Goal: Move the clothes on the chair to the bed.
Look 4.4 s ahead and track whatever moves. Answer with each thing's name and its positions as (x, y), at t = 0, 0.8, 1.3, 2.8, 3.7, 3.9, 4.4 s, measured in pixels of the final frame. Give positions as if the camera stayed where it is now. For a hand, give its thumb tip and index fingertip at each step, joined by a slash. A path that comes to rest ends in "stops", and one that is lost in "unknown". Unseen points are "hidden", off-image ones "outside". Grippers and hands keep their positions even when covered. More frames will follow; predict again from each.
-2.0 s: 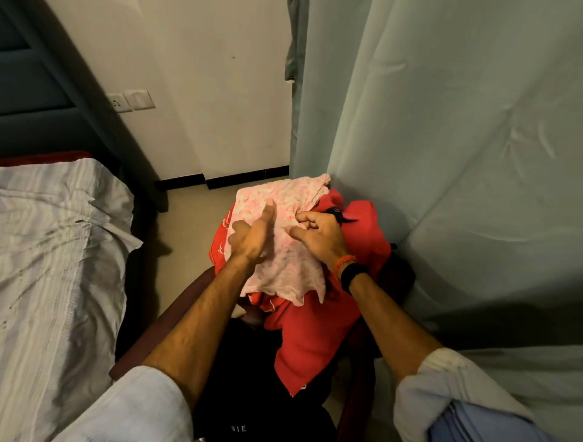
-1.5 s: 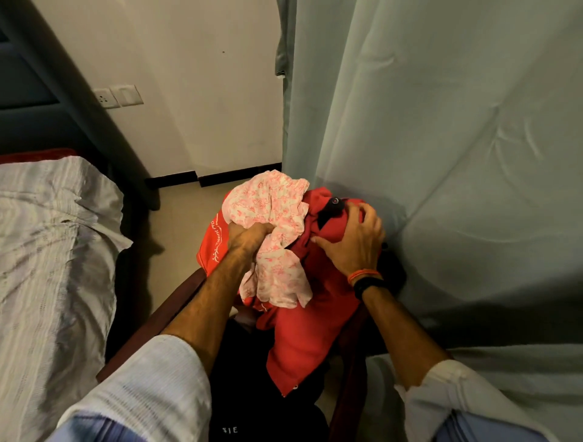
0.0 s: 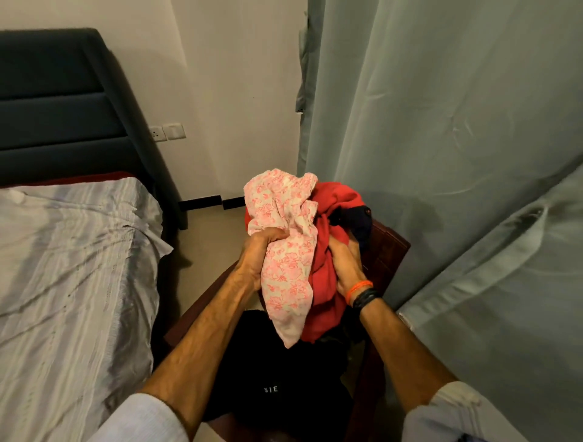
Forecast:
pink floral cloth: (284, 246) outside outside hidden hidden hidden outside
bright red polo shirt with white piping: (248, 221) outside outside hidden hidden hidden hidden
bundle of crimson and dark clothes: (328, 260) (147, 388) outside outside stops
black garment with white lettering: (278, 378) (278, 378) (278, 378) (278, 378) (265, 367) (263, 363) (250, 386)
left hand: (289, 238)/(292, 230) outside unknown
right hand: (316, 229)/(320, 220) outside unknown

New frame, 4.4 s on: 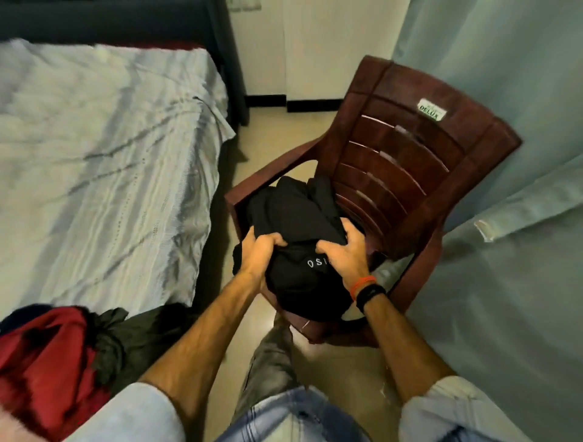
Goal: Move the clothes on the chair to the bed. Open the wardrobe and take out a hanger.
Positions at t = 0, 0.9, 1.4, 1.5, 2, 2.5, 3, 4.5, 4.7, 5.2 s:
pink floral cloth: (11, 428) (11, 428) (11, 428) (11, 428) (11, 428) (11, 428) (11, 428) outside outside outside
black garment with white lettering: (299, 244) outside outside outside outside outside (83, 229) stops
left hand: (286, 245)/(281, 226) outside outside outside outside outside outside outside outside outside
right hand: (316, 249)/(321, 231) outside outside outside outside outside (38, 240)/(32, 228) outside outside outside

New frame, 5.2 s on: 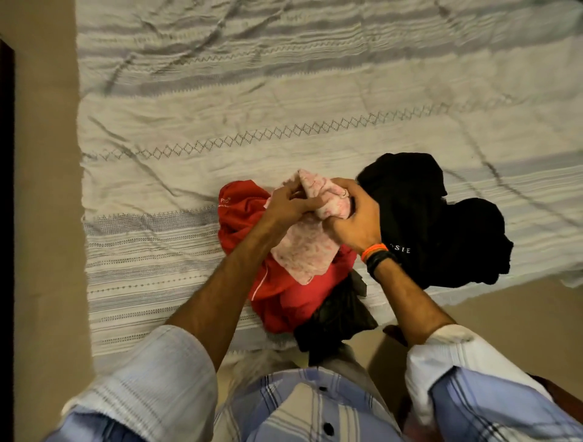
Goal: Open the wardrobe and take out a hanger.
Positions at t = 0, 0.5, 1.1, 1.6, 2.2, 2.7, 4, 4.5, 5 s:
pink floral cloth: (308, 228) (390, 211) (386, 205) (396, 191) (285, 362) stops
bright red polo shirt with white piping: (248, 219) (248, 219) (280, 231) (284, 234) (277, 226) (285, 189) (196, 219) (187, 269) (148, 272)
left hand: (324, 204)/(319, 190) (326, 232)/(311, 225) (321, 256)/(302, 236) (313, 232)/(300, 224) (302, 246)/(287, 238) (271, 127)/(277, 120) (114, 113)/(65, 86) (69, 250)/outside outside
right hand: (329, 218)/(331, 184) (419, 197)/(407, 185) (340, 242)/(338, 234) (363, 224)/(357, 220) (312, 205)/(312, 216) (284, 167)/(288, 142) (151, 262)/(173, 220) outside/(67, 259) (57, 310)/(73, 283)

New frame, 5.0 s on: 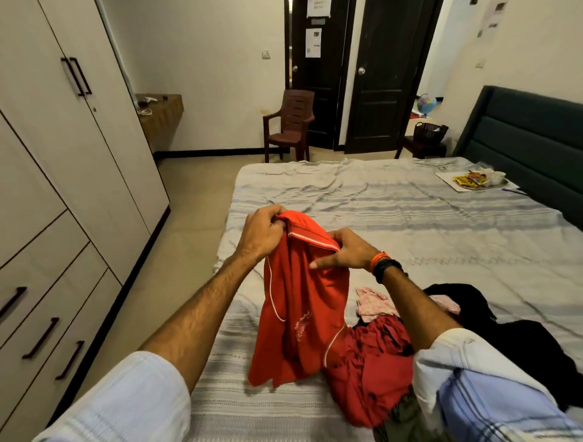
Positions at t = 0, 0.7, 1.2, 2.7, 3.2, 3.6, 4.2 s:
bright red polo shirt with white piping: (299, 301) (301, 297) (299, 297) (300, 308) (277, 324) (269, 335) (282, 354)
left hand: (279, 223)/(288, 223) (288, 205)/(298, 197) (277, 282)/(288, 272) (281, 262)/(275, 269) (265, 236)/(264, 245) (251, 276)/(250, 285) (289, 355)/(270, 344)
right hand: (312, 267)/(320, 258) (298, 231)/(303, 216) (314, 220)/(311, 216) (313, 236)/(300, 229) (281, 266)/(284, 268) (276, 272)/(284, 272) (297, 349)/(296, 331)

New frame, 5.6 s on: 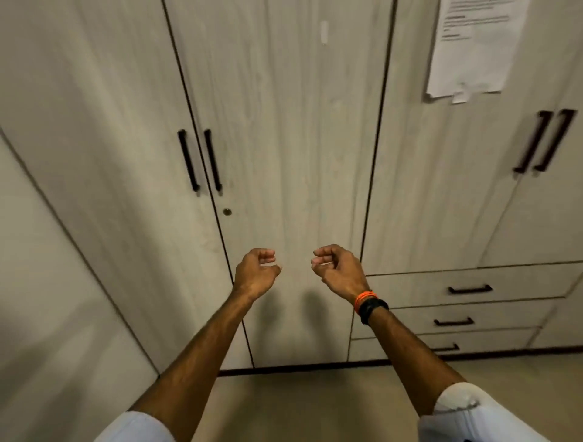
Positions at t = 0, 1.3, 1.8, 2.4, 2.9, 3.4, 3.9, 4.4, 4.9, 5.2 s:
light wood wardrobe door with black handle: (128, 182) (119, 150) (101, 163) (56, 191) (57, 197) (116, 181) stops
light wood wardrobe door with black handle and keyhole: (290, 178) (265, 140) (269, 145) (284, 168) (282, 184) (305, 196) (403, 204) (455, 190) (469, 184) (469, 184)
left hand: (281, 265)/(274, 255) (194, 167)/(195, 164) (188, 178)/(180, 178) (118, 223)/(94, 214) (102, 239)/(64, 220) (240, 239)/(220, 211) (446, 261)/(404, 211) (538, 262)/(487, 209) (292, 230)/(276, 216) (201, 196)/(184, 188)
right hand: (316, 267)/(316, 258) (198, 168)/(204, 170) (196, 189)/(203, 186) (210, 222)/(224, 212) (217, 226)/(234, 217) (251, 246)/(273, 235) (412, 269)/(435, 250) (508, 272)/(551, 252) (305, 252)/(308, 232) (221, 216)/(226, 198)

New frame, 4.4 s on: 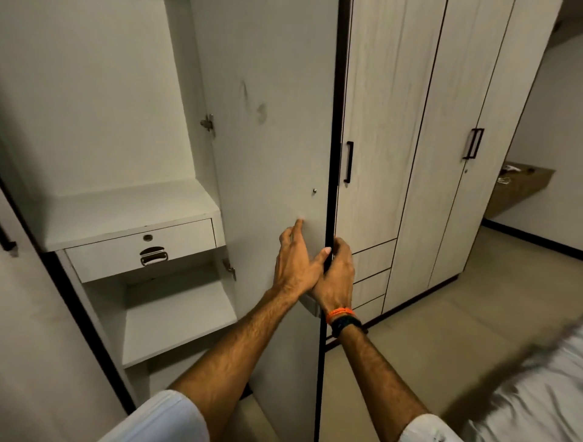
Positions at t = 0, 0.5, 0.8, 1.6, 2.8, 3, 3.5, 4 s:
light wood wardrobe door with black handle: (41, 346) (41, 346) (41, 346) outside outside outside outside outside
left hand: (328, 246)/(296, 216) (145, 266)/(125, 256) (19, 252)/outside (13, 230)/outside unknown
right hand: (316, 257)/(336, 238) (164, 285)/(164, 264) (56, 270)/(61, 248) (13, 251)/(27, 230) outside unknown

